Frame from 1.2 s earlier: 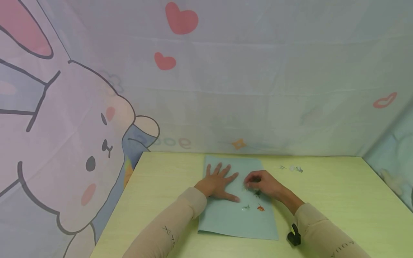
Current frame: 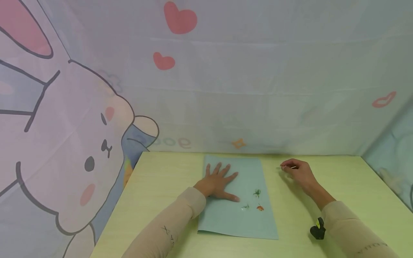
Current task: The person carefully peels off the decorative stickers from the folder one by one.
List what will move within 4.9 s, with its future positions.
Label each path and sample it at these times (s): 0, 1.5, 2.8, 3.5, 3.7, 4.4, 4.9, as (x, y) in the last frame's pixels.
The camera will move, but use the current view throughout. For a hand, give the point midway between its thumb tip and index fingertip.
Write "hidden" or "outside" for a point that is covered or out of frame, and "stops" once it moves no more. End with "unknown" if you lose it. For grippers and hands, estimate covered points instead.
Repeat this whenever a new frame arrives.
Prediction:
right hand: (275, 164) (267, 171) (254, 187) stops

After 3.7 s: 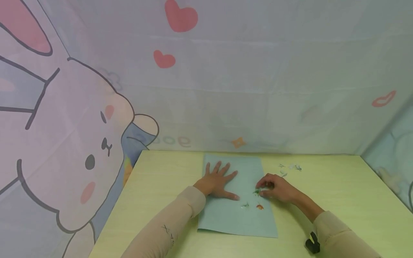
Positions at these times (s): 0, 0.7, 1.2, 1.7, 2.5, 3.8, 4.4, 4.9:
dark green plant sticker: (257, 191) (257, 193) (258, 193) (262, 181) (281, 168) (298, 177) stops
right hand: (254, 187) (254, 185) (255, 185) (261, 175) (279, 165) (295, 173) (296, 171) (279, 167)

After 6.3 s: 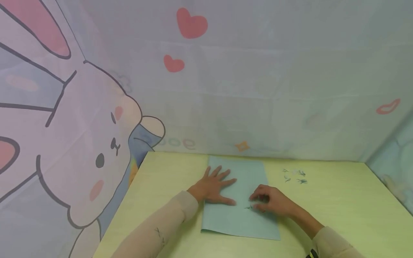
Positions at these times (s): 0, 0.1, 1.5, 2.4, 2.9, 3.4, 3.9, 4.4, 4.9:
white flower sticker with green stem: (248, 208) (248, 208) (249, 208) (250, 209) (253, 205) (260, 197) (267, 191) (280, 182) (289, 185)
right hand: (247, 198) (246, 201) (245, 204) (246, 204) (248, 200) (254, 192) (261, 184) (273, 176) (283, 176)

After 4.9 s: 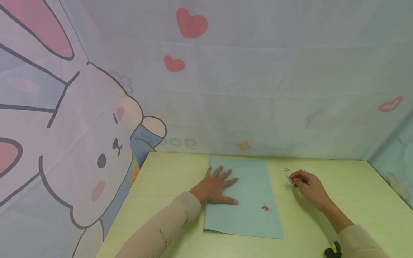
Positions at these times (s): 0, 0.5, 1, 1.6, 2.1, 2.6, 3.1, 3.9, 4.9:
right hand: (285, 175) (287, 180) (288, 182) (280, 180) (265, 194) (259, 202) (259, 202) (260, 202) (259, 199)

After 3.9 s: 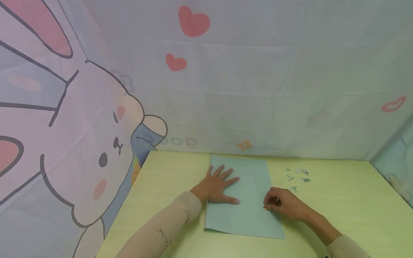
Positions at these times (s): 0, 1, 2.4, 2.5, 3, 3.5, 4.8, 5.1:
orange-red flower sticker: (266, 208) (266, 208) (280, 186) (281, 185) (293, 182) (306, 187) stops
right hand: (261, 201) (260, 199) (276, 185) (278, 184) (288, 180) (298, 182) stops

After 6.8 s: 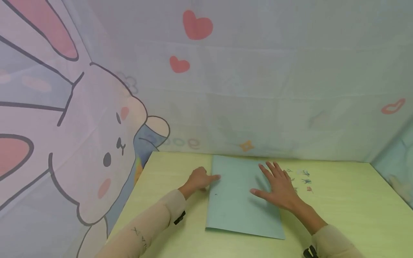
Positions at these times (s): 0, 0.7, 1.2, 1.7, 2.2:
light blue folder: (243, 196) (242, 197) (239, 197) (238, 192) (237, 185)
left hand: (212, 175) (214, 181) (213, 183) (222, 167) (230, 154)
right hand: (252, 174) (235, 187) (234, 187) (240, 180) (245, 172)

